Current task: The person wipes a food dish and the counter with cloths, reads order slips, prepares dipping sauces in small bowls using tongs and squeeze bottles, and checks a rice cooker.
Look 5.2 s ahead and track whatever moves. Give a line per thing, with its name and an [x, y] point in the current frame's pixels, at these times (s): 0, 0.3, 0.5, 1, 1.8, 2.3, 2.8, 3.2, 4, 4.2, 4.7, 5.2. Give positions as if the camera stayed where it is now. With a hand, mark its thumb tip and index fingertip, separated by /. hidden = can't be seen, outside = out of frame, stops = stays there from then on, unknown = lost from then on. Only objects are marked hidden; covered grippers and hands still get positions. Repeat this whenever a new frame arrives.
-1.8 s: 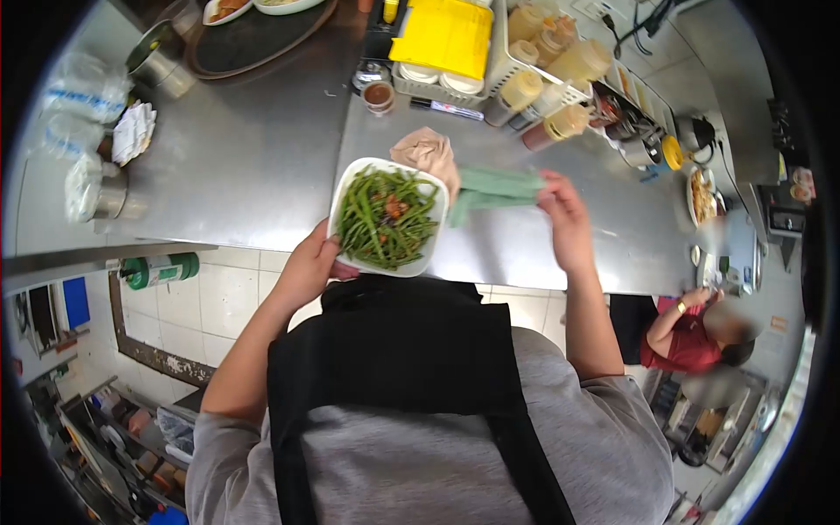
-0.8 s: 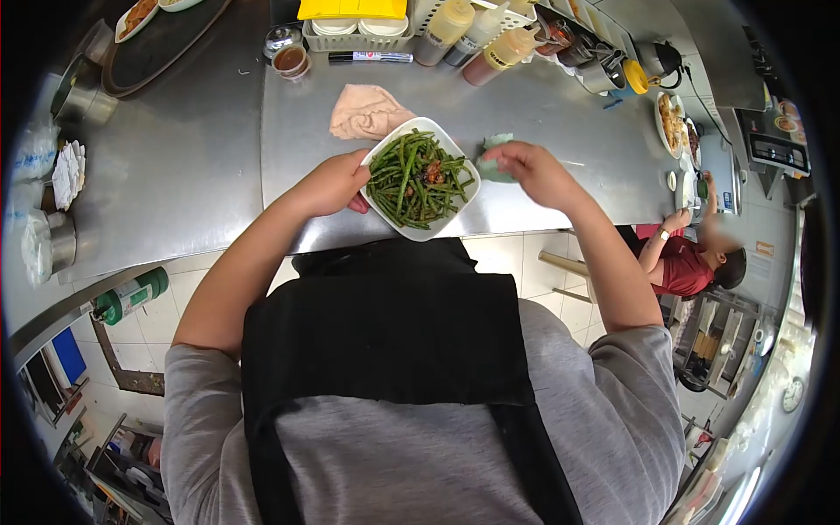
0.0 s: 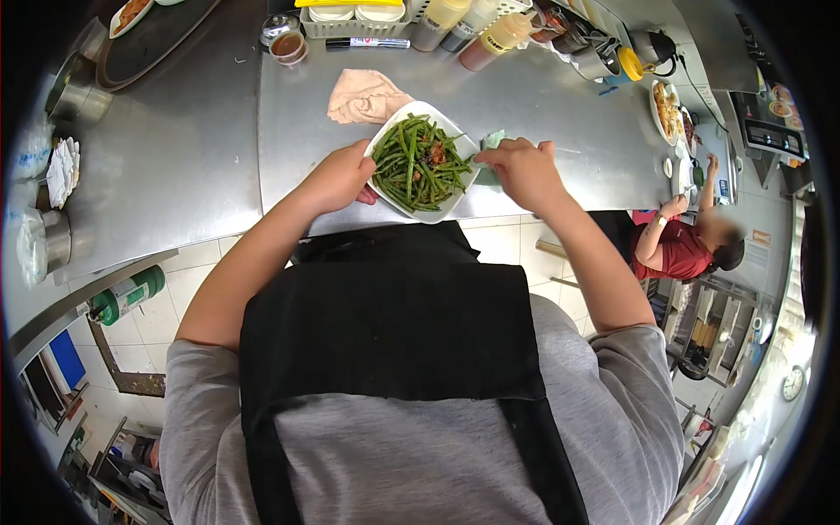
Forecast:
white square bowl of green beans: [421, 163] [423, 165] [425, 163] [432, 166] [433, 173] [405, 168] [407, 168] [410, 169] [414, 177] stops
green cloth: [491, 155] [480, 197] [479, 196] [487, 169] [493, 179] [507, 187] [462, 114] [482, 161] [490, 150] [491, 153] [479, 200] [487, 180]
left hand: [370, 161]/[379, 159] [374, 167]/[380, 164] [377, 165]/[383, 164] [406, 123]/[401, 117] [455, 122]/[453, 119] [392, 107]/[392, 101] [399, 116]/[397, 111] [395, 120]/[398, 113] [452, 122]/[463, 122] [420, 116]/[436, 109] [400, 125]/[418, 106] [396, 128]/[421, 98]
right hand: [495, 163]/[482, 162] [483, 174]/[472, 172] [478, 188]/[468, 181] [496, 153]/[474, 153] [505, 183]/[484, 179] [510, 143]/[498, 135] [469, 141]/[448, 138] [486, 144]/[470, 146] [493, 186]/[473, 174] [488, 196]/[466, 184] [458, 225]/[445, 221] [472, 141]/[451, 135]

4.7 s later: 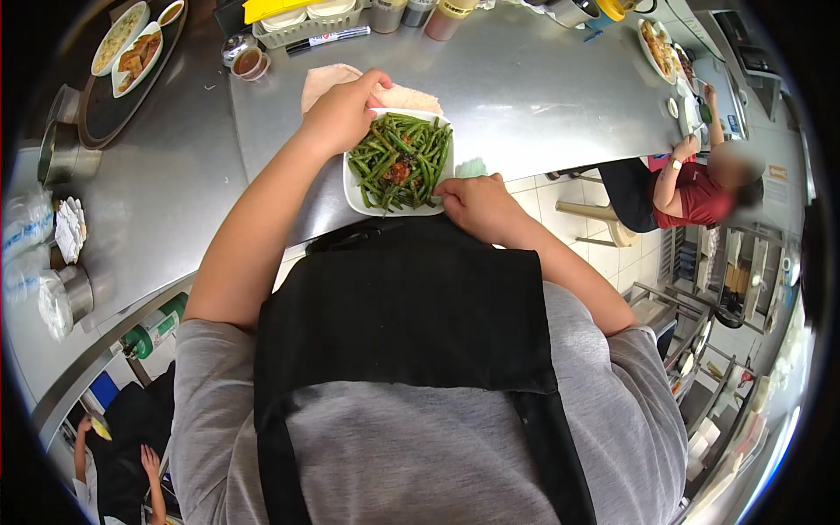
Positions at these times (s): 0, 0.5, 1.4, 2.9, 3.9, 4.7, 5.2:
white square bowl of green beans: [399, 163] [401, 162] [400, 159] [114, 173] [86, 97] [86, 97] hidden
green cloth: [470, 171] [474, 148] [522, 153] [446, 89] [422, 125] [566, 62] [518, 118]
pink cloth: [336, 81] [336, 81] [336, 81] [336, 81] [225, 278] [231, 148] [312, 208]
left hand: [373, 112]/[387, 88] [370, 116]/[389, 81] [344, 130]/[322, 107] [107, 223]/[121, 222] [226, 274]/[220, 269] [231, 180]/[222, 160] [304, 205]/[288, 199]
right hand: [452, 200]/[440, 199] [450, 111]/[428, 110] [570, 128]/[562, 114] [455, 108]/[450, 85] [431, 127]/[438, 106] [569, 70]/[576, 56] [531, 120]/[527, 95]

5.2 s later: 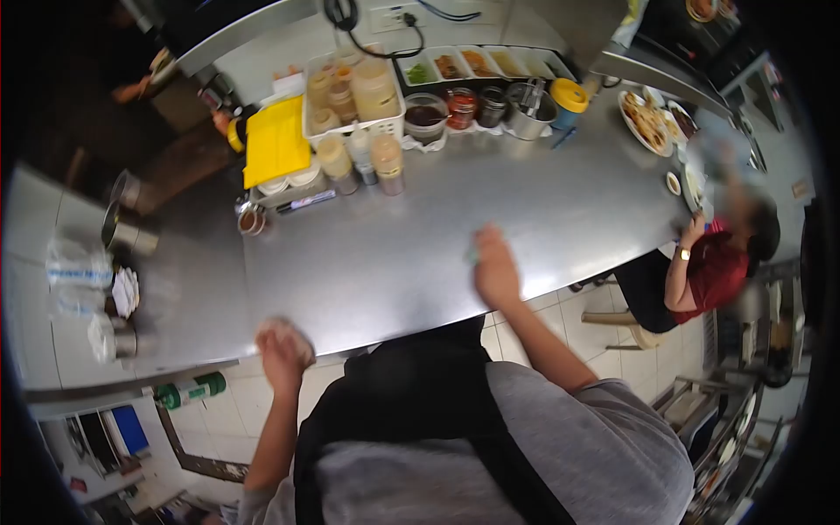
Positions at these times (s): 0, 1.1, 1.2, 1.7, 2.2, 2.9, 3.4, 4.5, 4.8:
green cloth: [475, 256] [376, 267] [385, 253] stops
pink cloth: [291, 339] [354, 277] [359, 258] [357, 251] stops
flat yellow package: [277, 139] [277, 139] [277, 139] [277, 139] [277, 139] [273, 135] [213, 152] [721, 46] [699, 29]
small white paper: [289, 85] [289, 85] [289, 85] [294, 84] [167, 149] [143, 196] hidden hidden hidden
left hand: [285, 336]/[277, 329] [314, 287]/[327, 250] [277, 210]/[279, 178] [290, 112]/[283, 103] [147, 162]/[150, 154] [139, 188]/[137, 182] [130, 177]/[120, 162] [206, 330]/[190, 316] [207, 331]/[192, 319]
right hand: [484, 258]/[480, 233] [344, 270]/[347, 254] [353, 257]/[376, 227] [374, 312]/[393, 278] [352, 268]/[346, 242] [291, 179]/[285, 135] [247, 203]/[231, 171] [729, 121]/[731, 108] [718, 96]/[723, 87]

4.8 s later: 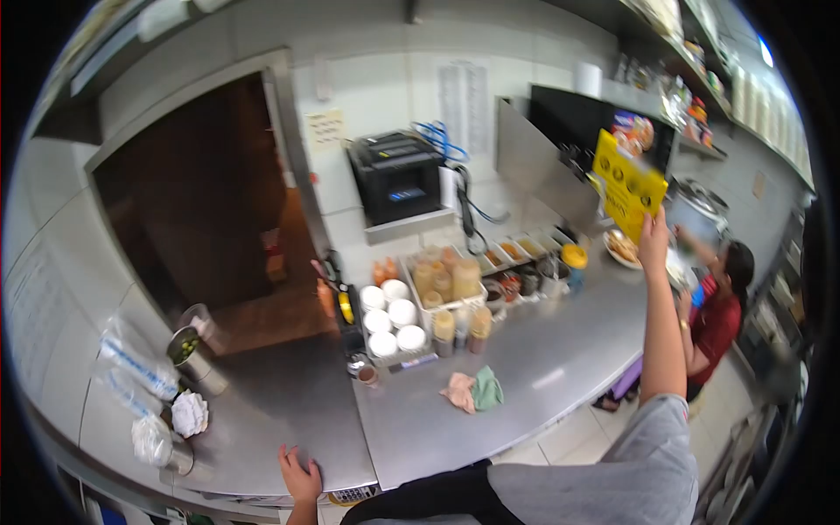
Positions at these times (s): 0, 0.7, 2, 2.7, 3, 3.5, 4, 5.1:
flat yellow package: [629, 184] [605, 176] [605, 176] [605, 176] [605, 176] [605, 176] [605, 176] hidden
white printed order slip: hidden [178, 13] [199, 4] [223, 247] [210, 410] [193, 409] hidden hidden
white printed order slip: hidden outside outside outside outside outside outside [581, 523]
left hand: [311, 463]/[295, 450] [306, 457]/[287, 444] [146, 27]/[156, 7] [184, 288]/[181, 260] [203, 418]/[185, 400] [199, 410]/[180, 417] [177, 72]/[173, 44] outside
right hand: [647, 212]/[648, 203] [516, 392]/[519, 370] [485, 423]/[497, 406] [487, 420]/[495, 404] [490, 417]/[497, 401] [488, 421]/[498, 404] [481, 419]/[496, 405] [481, 416]/[497, 403]

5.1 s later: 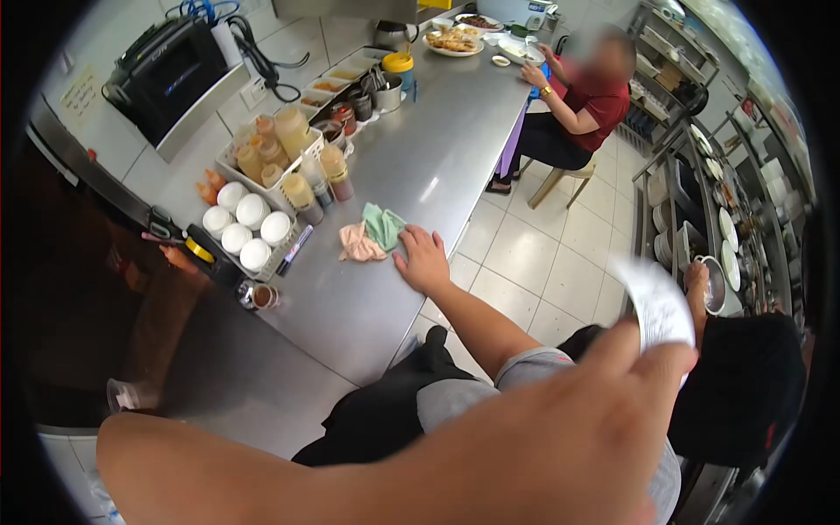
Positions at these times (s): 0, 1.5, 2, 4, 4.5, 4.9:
white printed order slip: [656, 308] [335, 327] stops
left hand: [664, 491]/[715, 399] [336, 351]/[323, 323] [337, 350]/[323, 324] unknown

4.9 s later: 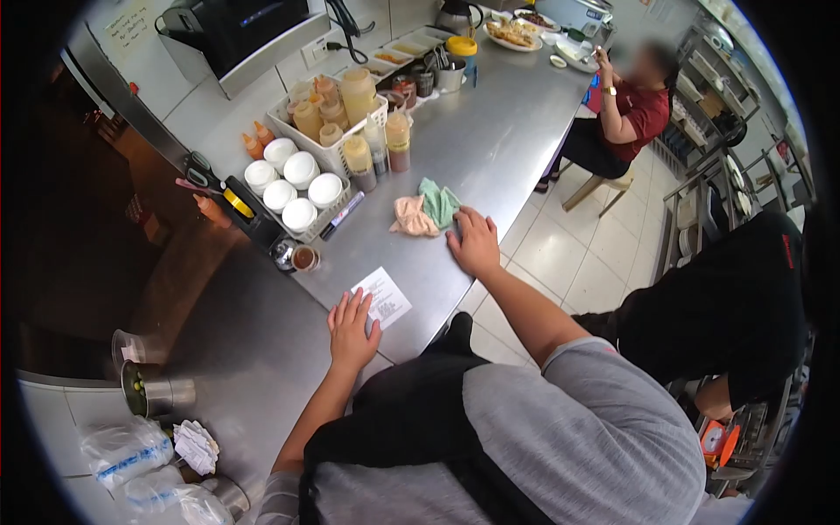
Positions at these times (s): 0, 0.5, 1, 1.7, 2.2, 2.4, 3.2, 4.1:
white printed order slip: [381, 298] [381, 298] [381, 298] [381, 298] [381, 298] [381, 298] [381, 298] [378, 315]

